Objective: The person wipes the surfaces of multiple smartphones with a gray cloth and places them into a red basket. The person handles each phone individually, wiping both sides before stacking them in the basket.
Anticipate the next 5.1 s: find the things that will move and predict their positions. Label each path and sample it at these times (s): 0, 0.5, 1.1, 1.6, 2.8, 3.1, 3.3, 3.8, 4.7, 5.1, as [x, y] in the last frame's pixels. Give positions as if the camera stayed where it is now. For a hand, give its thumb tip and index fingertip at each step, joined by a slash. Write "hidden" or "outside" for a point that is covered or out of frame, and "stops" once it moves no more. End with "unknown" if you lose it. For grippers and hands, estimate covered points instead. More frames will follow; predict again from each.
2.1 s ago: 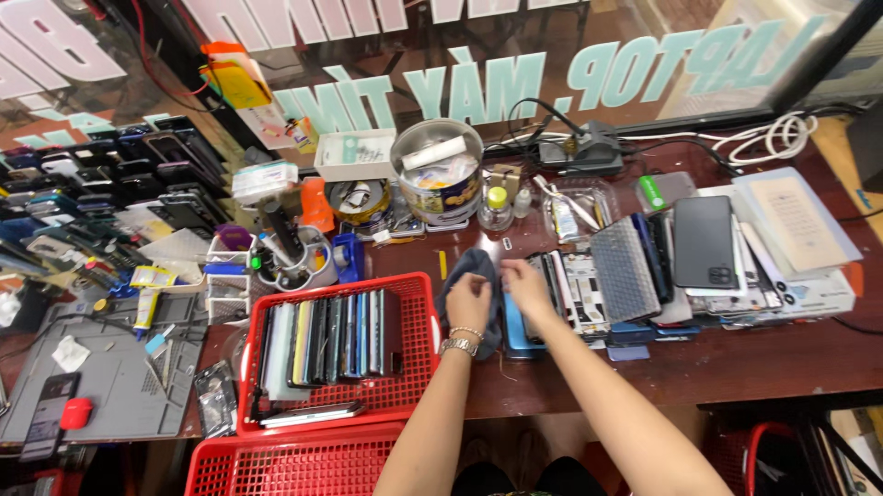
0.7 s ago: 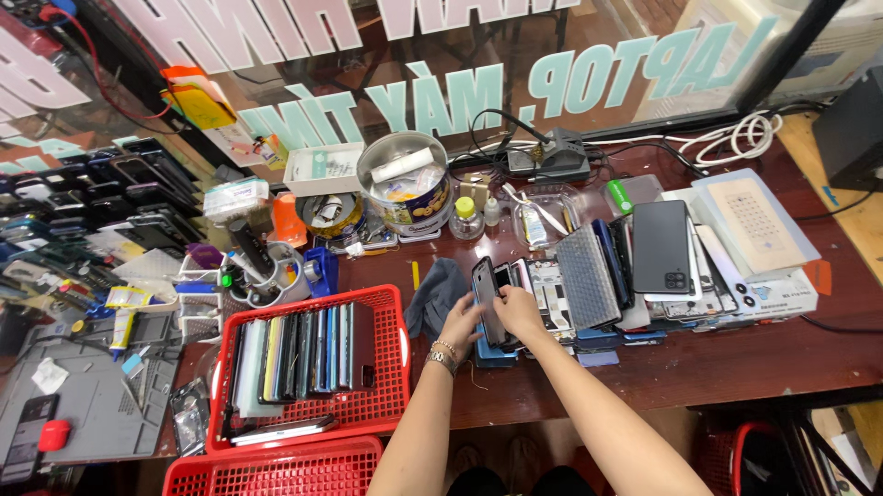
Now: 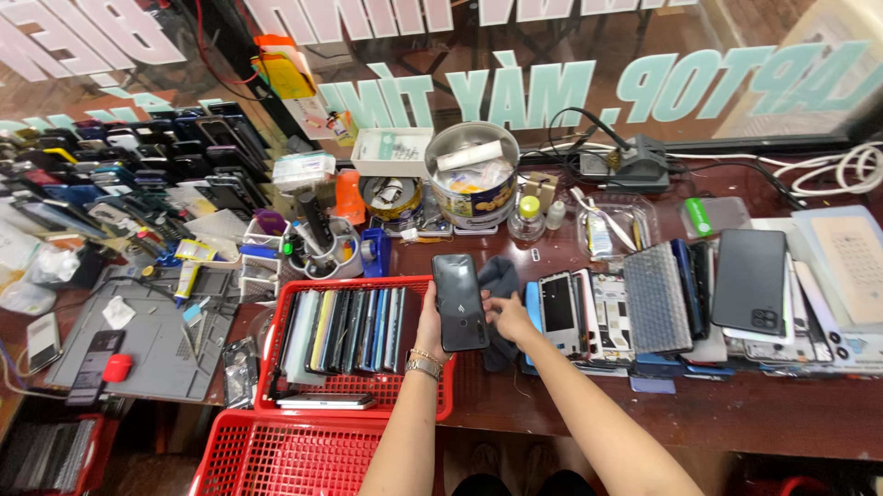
gray cloth: [499, 306] [490, 287] [500, 285] [507, 288] [490, 358] [488, 356] [495, 336] [493, 311] [497, 303] [497, 303]
glossy black phone: [459, 302] [452, 290] [473, 319] [466, 318] [485, 295] [453, 276] [434, 283] [439, 318] [410, 317] [410, 314]
left hand: [428, 280]/[469, 281] [422, 272]/[461, 269] [437, 283]/[488, 305] [455, 301]/[483, 314] [476, 282]/[479, 273] [442, 268]/[434, 261] [419, 274]/[407, 266] [437, 321]/[421, 290] [407, 329]/[403, 320] [412, 323]/[399, 302]
right hand: [488, 313]/[485, 300] [488, 291]/[500, 261] [508, 266]/[498, 251] [515, 275]/[525, 247] [505, 272]/[489, 263] [484, 299]/[471, 297] [491, 291]/[485, 290] [478, 318]/[485, 289] [419, 332]/[418, 320] [422, 322]/[420, 311]

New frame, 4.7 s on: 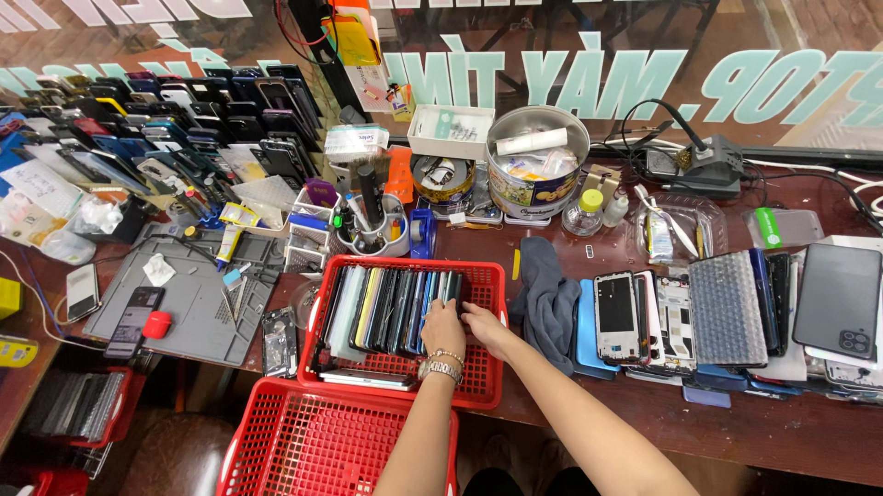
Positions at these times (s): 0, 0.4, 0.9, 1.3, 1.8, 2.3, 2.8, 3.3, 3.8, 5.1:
gray cloth: [545, 300] [545, 300] [545, 300] [545, 300] [545, 300] [545, 300] [571, 286] [592, 255] [591, 250] [608, 280]
iridescent pale green phone: [617, 316] [617, 316] [617, 314] [613, 297] [598, 289] [535, 269] [508, 265] [548, 293] [560, 302] [557, 293]
left hand: [453, 312]/[450, 302] [462, 307]/[450, 284] [596, 298]/[587, 287] [630, 319]/[591, 294] [605, 312]/[589, 293] [525, 280]/[526, 262] [491, 267]/[498, 257] [526, 284]/[540, 283] [551, 298]/[553, 279] [547, 301]/[547, 274]
right hand: [463, 317]/[460, 305] [469, 307]/[465, 295] [622, 269]/[620, 269] [648, 272]/[638, 276] [634, 278]/[611, 281] [571, 301]/[563, 291] [570, 279]/[572, 270] [578, 276]/[574, 246] [589, 249]/[593, 226] [604, 253]/[595, 231]

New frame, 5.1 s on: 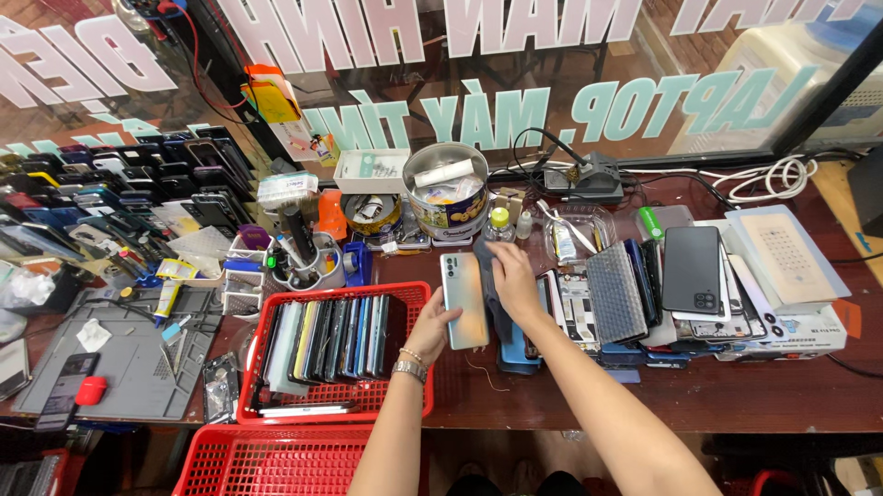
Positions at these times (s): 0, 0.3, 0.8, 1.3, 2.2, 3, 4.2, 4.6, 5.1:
gray cloth: [488, 278] [468, 274] [466, 310] [458, 326] [450, 329] [450, 329] [598, 240] [508, 253] [513, 264]
iridescent pale green phone: [464, 300] [457, 305] [427, 266] [409, 286] [388, 319] [391, 331] hidden hidden hidden
red phone: [544, 295] [544, 295] [544, 295] [544, 295] [544, 295] [544, 295] [525, 293] [489, 255] [471, 301]
left hand: [459, 310]/[459, 287] [462, 309]/[465, 279] [436, 278]/[431, 259] [407, 291]/[400, 276] [395, 335]/[392, 338] [431, 309]/[420, 301] [534, 305]/[522, 298] [468, 275]/[480, 267] [458, 292]/[462, 285]
right hand: [494, 259]/[484, 242] [460, 267]/[454, 252] [453, 282]/[462, 252] [456, 303]/[456, 281] [398, 331]/[394, 341] [449, 309]/[454, 287] [606, 244]/[619, 233] [497, 294]/[504, 260] [512, 260]/[522, 249]

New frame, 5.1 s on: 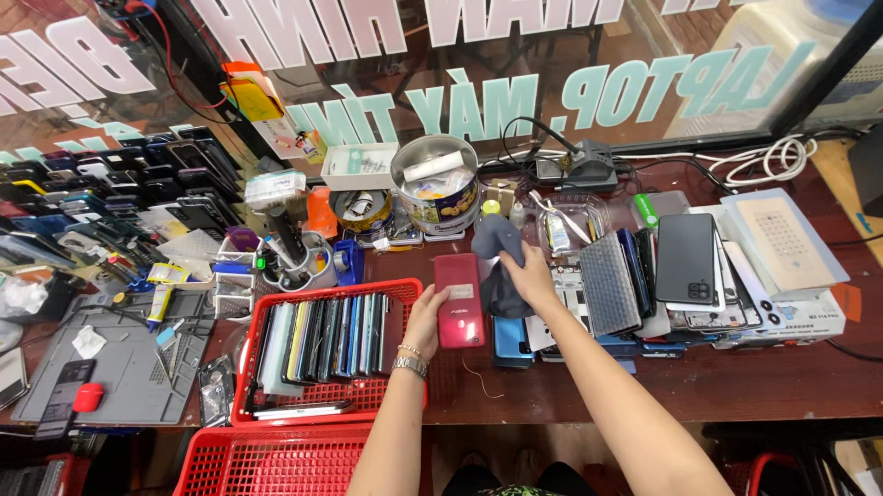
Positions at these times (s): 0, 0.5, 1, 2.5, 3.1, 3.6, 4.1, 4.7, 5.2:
gray cloth: [498, 262] [455, 265] [477, 240] [461, 317] stops
red phone: [458, 300] [450, 321] [416, 282] [386, 319] [389, 321] [392, 333] stops
left hand: [445, 290]/[451, 282] [456, 304]/[452, 297] [432, 295]/[428, 290] [386, 325]/[375, 316] [379, 321]/[381, 305] [419, 290]/[412, 279] [531, 307]/[535, 299] [530, 314]/[528, 304] [520, 303]/[507, 290]
right hand: [500, 255]/[511, 243] [470, 266]/[478, 249] [488, 257]/[501, 245] [394, 342]/[386, 332] [382, 338]/[387, 321] [443, 285]/[440, 280] [547, 309]/[559, 289] [545, 307]/[557, 296] [543, 298]/[545, 288]

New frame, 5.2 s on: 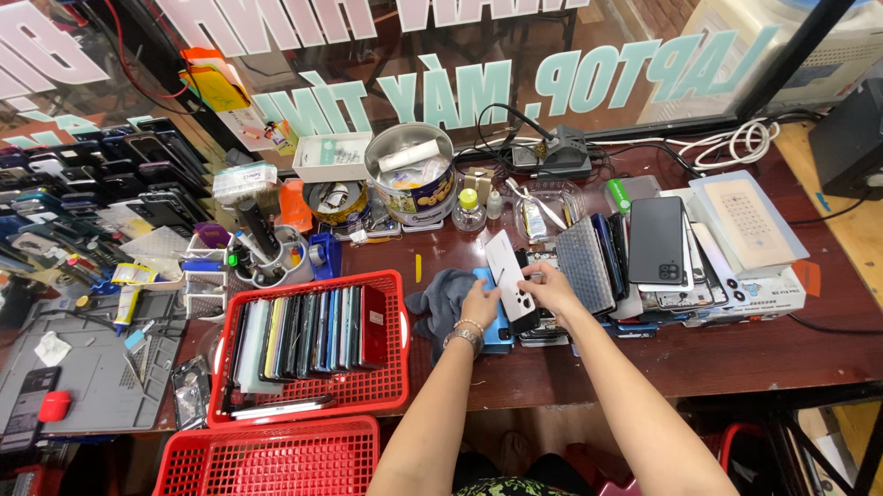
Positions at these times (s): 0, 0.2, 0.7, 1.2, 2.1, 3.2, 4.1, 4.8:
gray cloth: [444, 303] [444, 303] [444, 303] [444, 303] [444, 303] [446, 341] [413, 288] [434, 303]
blue phone back cover with black inside: [497, 296] [481, 280] [483, 284] [478, 274] [446, 276] [408, 294] [369, 281] [375, 315]
white phone back cover: [509, 276] [503, 269] [501, 269] [499, 268] [492, 292] stops
left hand: [498, 291]/[485, 279] [487, 282]/[480, 272] [483, 283]/[484, 278] [477, 283]/[478, 277] [433, 287]/[434, 279] [394, 293]/[401, 277] [354, 278]/[362, 263] [367, 326]/[364, 307]
right hand: [519, 285]/[522, 275] [519, 279]/[520, 270] [521, 278]/[522, 272] [520, 274]/[520, 268] [507, 306]/[509, 287] [438, 318]/[435, 276] [433, 320]/[405, 293] [380, 337]/[367, 326]

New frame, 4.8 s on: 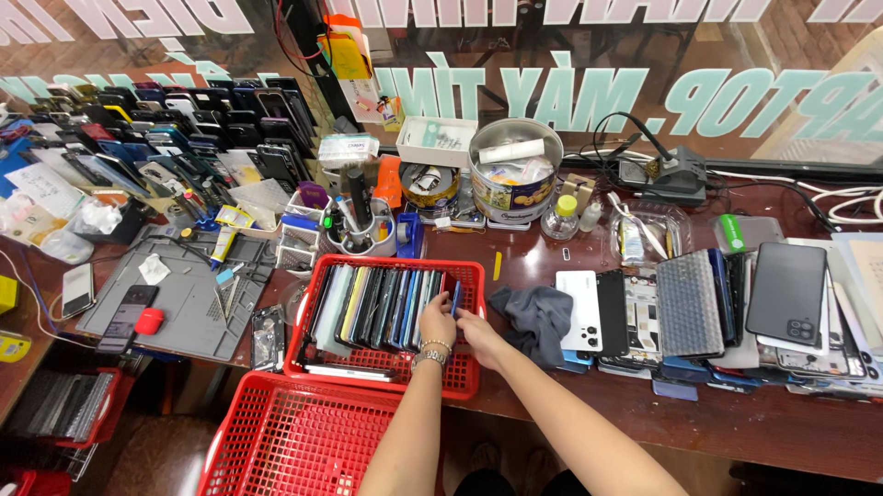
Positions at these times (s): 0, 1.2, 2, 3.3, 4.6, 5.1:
white phone back cover: [579, 310] [579, 302] [572, 306] [508, 275] [451, 295] [461, 310]
left hand: [445, 310]/[445, 291] [579, 321]/[587, 316] [555, 305]/[547, 297] [501, 277]/[511, 278] [448, 314]/[442, 312] [515, 279]/[512, 275]
right hand: [457, 324]/[444, 310] [585, 281]/[586, 272] [575, 269]/[574, 262] [507, 311]/[512, 284] [447, 306]/[442, 315] [562, 275]/[570, 259]

